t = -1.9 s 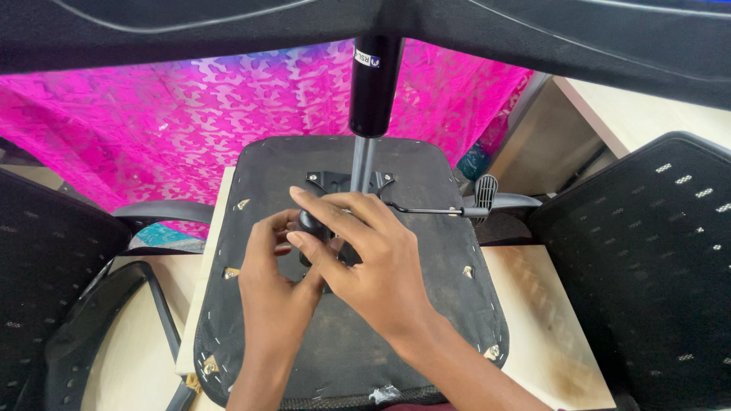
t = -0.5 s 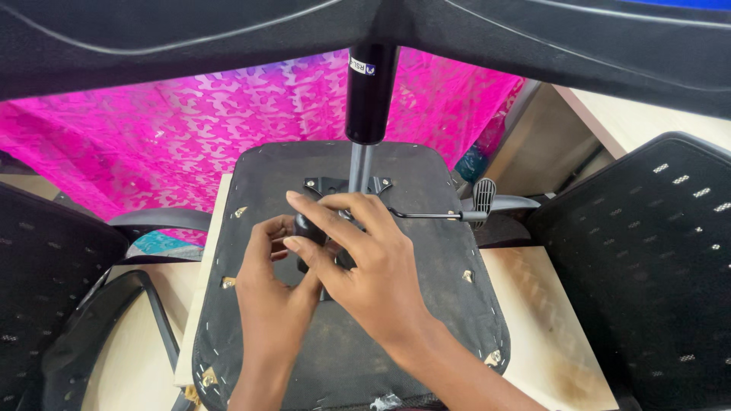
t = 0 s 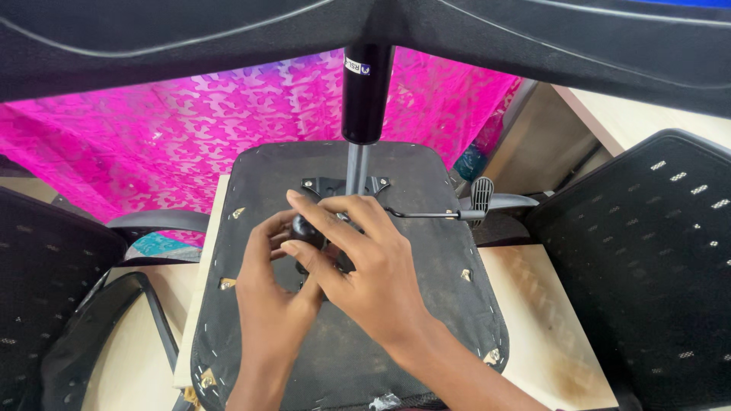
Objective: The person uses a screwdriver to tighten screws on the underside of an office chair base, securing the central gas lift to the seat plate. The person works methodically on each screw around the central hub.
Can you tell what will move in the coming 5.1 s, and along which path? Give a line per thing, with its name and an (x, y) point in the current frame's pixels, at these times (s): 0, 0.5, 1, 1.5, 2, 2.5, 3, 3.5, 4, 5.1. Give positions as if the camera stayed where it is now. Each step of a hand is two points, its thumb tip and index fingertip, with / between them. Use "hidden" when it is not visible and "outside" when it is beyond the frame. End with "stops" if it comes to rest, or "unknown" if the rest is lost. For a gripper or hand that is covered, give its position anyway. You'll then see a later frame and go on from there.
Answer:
left hand: (323, 254)/(293, 214) (326, 252)/(298, 211) (322, 251)/(300, 209) (321, 250)/(300, 209) (322, 252)/(295, 215) (321, 253)/(286, 222) (324, 252)/(291, 223) (330, 249)/(292, 219) (328, 252)/(289, 215) (314, 304)/(300, 284)
right hand: (292, 252)/(294, 199) (295, 241)/(293, 187) (299, 233)/(290, 181) (311, 231)/(303, 177) (308, 235)/(308, 179) (294, 246)/(299, 188) (289, 254)/(292, 193) (296, 245)/(299, 186) (293, 245)/(295, 191) (288, 259)/(290, 207)

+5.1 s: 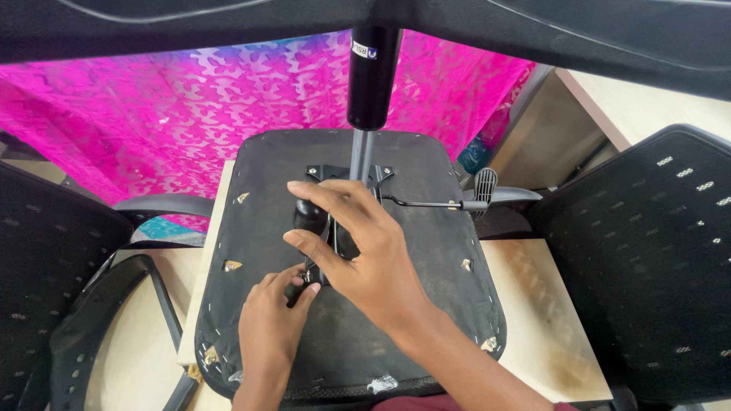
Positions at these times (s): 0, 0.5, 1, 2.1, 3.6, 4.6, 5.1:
black-handled screwdriver: (310, 226) (316, 232) (323, 228) (379, 207) (420, 152) (411, 137) (409, 136)
left hand: (315, 289)/(302, 270) (310, 280)/(298, 281) (312, 279)/(298, 280) (338, 292)/(331, 272) (397, 204)/(395, 228) stops
right hand: (291, 240)/(295, 187) (315, 220)/(303, 183) (332, 209)/(318, 177) (394, 190)/(412, 156) (422, 136)/(443, 124) (423, 109)/(428, 85) (418, 104)/(426, 81)

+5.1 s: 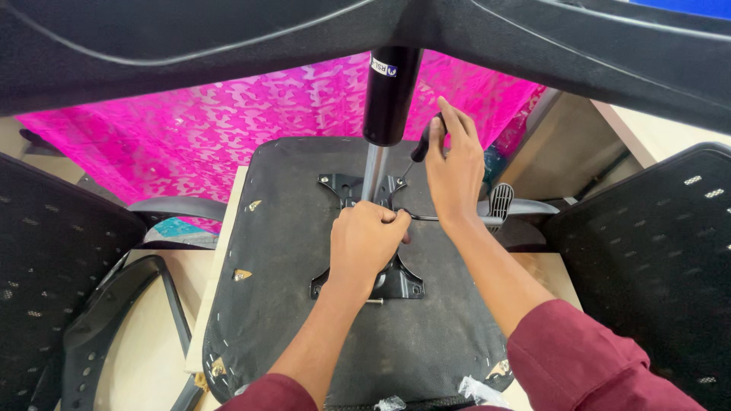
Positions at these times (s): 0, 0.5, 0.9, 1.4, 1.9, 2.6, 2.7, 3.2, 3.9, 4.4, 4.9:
left hand: (403, 216)/(403, 238) (405, 214)/(403, 236) (404, 215)/(403, 238) (402, 214)/(403, 236) (402, 217)/(403, 239) (404, 217)/(403, 238) (403, 216)/(403, 238) (401, 216)/(403, 240) (397, 216)/(394, 235) (388, 223)/(385, 233) (380, 237)/(377, 229)

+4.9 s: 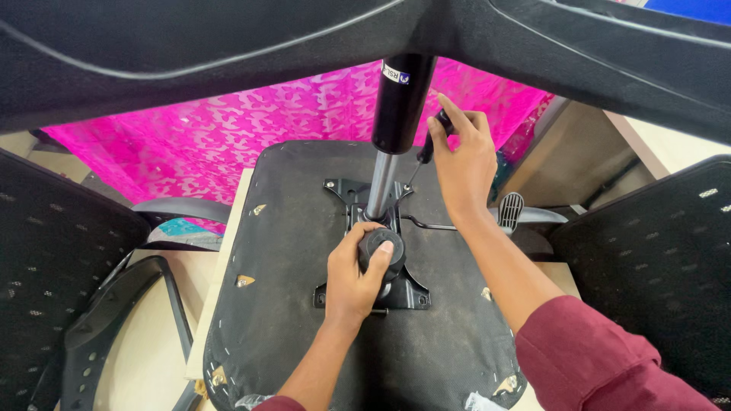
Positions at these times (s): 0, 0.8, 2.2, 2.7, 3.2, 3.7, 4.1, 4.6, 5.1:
left hand: (388, 247)/(384, 238) (405, 282)/(372, 223) (404, 282)/(372, 237) (405, 279)/(370, 235) (404, 278)/(374, 238) (407, 278)/(373, 235) (406, 278)/(369, 231) (403, 279)/(370, 236) (400, 278)/(370, 237)
right hand: (431, 121)/(442, 97) (431, 127)/(446, 103) (441, 122)/(447, 98) (443, 123)/(456, 101) (451, 127)/(465, 103) (449, 124)/(463, 101) (453, 116)/(462, 89) (450, 124)/(459, 104) (446, 121)/(458, 102)

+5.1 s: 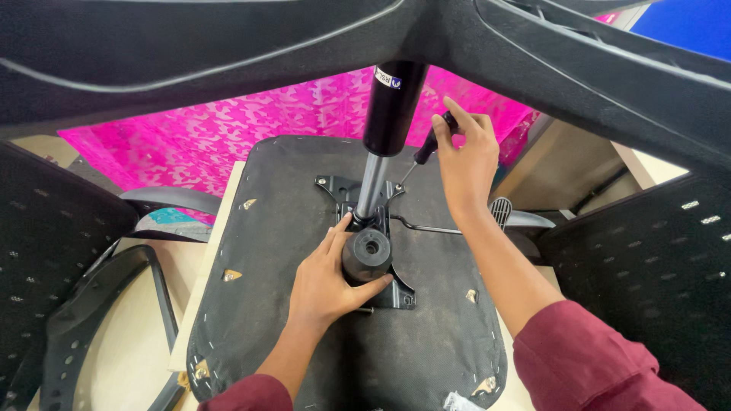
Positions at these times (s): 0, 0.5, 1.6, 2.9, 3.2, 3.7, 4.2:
left hand: (387, 280)/(359, 238) (381, 277)/(356, 225) (375, 233)/(388, 243) (368, 236)/(386, 242) stops
right hand: (438, 124)/(450, 106) (444, 112)/(450, 97) (439, 108)/(447, 81) (438, 112)/(449, 83) (430, 119)/(440, 101) (436, 113)/(444, 91) (440, 109)/(446, 84)

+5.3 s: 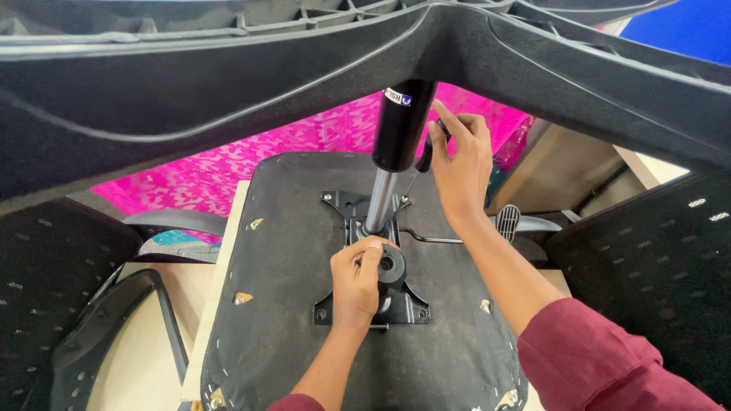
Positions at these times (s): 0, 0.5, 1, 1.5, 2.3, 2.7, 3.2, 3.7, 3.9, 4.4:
right hand: (433, 128)/(440, 105) (438, 122)/(446, 94) (439, 117)/(441, 94) (441, 115)/(447, 93) (441, 117)/(449, 91) (443, 113)/(449, 88) (441, 119)/(443, 96) (441, 116)/(446, 97) (437, 129)/(447, 110) (440, 125)/(446, 109)

